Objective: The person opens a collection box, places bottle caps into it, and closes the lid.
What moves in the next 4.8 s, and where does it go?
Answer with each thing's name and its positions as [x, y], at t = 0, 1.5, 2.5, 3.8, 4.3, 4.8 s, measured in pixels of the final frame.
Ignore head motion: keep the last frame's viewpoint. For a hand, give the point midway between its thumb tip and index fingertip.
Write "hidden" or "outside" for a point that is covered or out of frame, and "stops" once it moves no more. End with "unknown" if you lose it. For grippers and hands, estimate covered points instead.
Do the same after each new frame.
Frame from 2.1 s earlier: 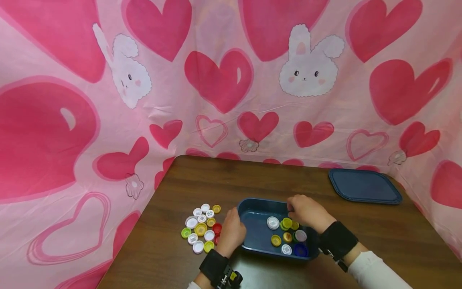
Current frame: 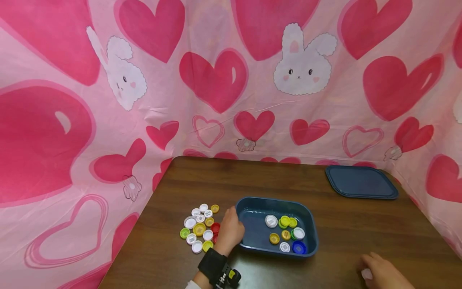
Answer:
white bottle cap: [367, 275] [300, 246] stops
lime green bottle cap: [185, 233] [185, 233] [185, 233] [185, 233] [185, 233] [179, 242]
left hand: [236, 217] [236, 218] [236, 217] [188, 204] [178, 216] [178, 236]
right hand: [358, 276] [297, 230] [305, 215] stops

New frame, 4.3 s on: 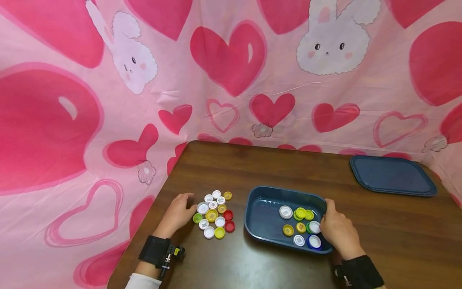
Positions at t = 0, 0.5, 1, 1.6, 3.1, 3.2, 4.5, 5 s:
lime green bottle cap: [197, 218] [192, 228] [192, 229] [202, 210] [280, 210] [280, 210] [273, 213] [273, 213]
left hand: [190, 203] [190, 222] [190, 233] [203, 217] [275, 213] [276, 213] [215, 200] [199, 212]

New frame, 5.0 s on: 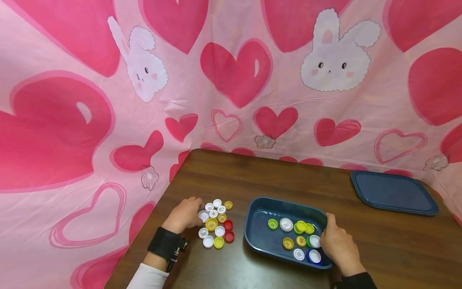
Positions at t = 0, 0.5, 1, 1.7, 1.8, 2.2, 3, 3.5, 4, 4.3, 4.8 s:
large white bottle cap: [204, 216] [205, 215] [206, 215] [243, 202] [251, 204] [271, 213] hidden hidden [288, 227] stops
left hand: [199, 219] [201, 220] [201, 219] [240, 207] [248, 209] [269, 216] [290, 225] [290, 224] [289, 221] [270, 206] [221, 201]

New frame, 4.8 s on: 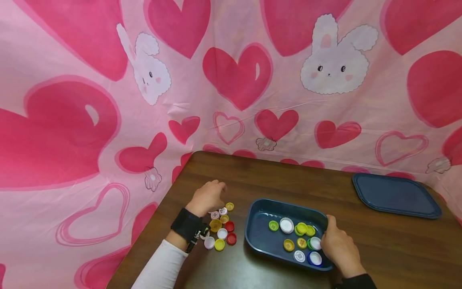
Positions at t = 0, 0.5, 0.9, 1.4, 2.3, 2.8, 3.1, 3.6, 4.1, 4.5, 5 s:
white printed bottle cap: [210, 208] [210, 208] [211, 207] [211, 207] [277, 213] [290, 222] [289, 223] stops
left hand: [222, 202] [207, 213] [208, 213] [208, 213] [275, 220] [288, 227] [288, 223] [276, 210] [229, 198] [215, 205] [218, 207]

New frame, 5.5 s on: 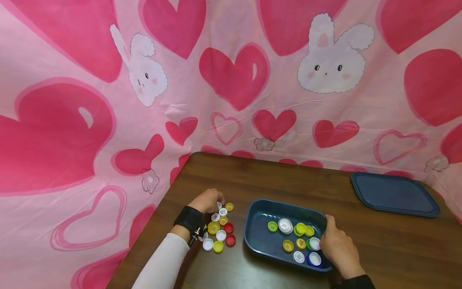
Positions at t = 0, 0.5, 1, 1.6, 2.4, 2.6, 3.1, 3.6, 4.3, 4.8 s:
small white bottle cap: [219, 205] [228, 200] [262, 208] [271, 225] [263, 221] stops
left hand: [216, 210] [226, 206] [261, 214] [269, 228] [257, 208] [242, 197] [231, 209] [230, 209] [264, 224] [274, 237]

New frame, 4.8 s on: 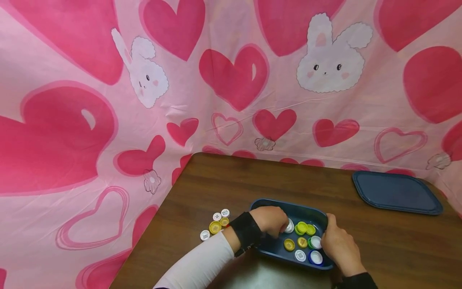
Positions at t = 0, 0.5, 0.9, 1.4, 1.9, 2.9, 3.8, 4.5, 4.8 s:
left hand: [275, 236] [277, 239] [269, 224] [235, 207] [228, 215] [245, 212] [267, 234] [266, 228] [252, 215]

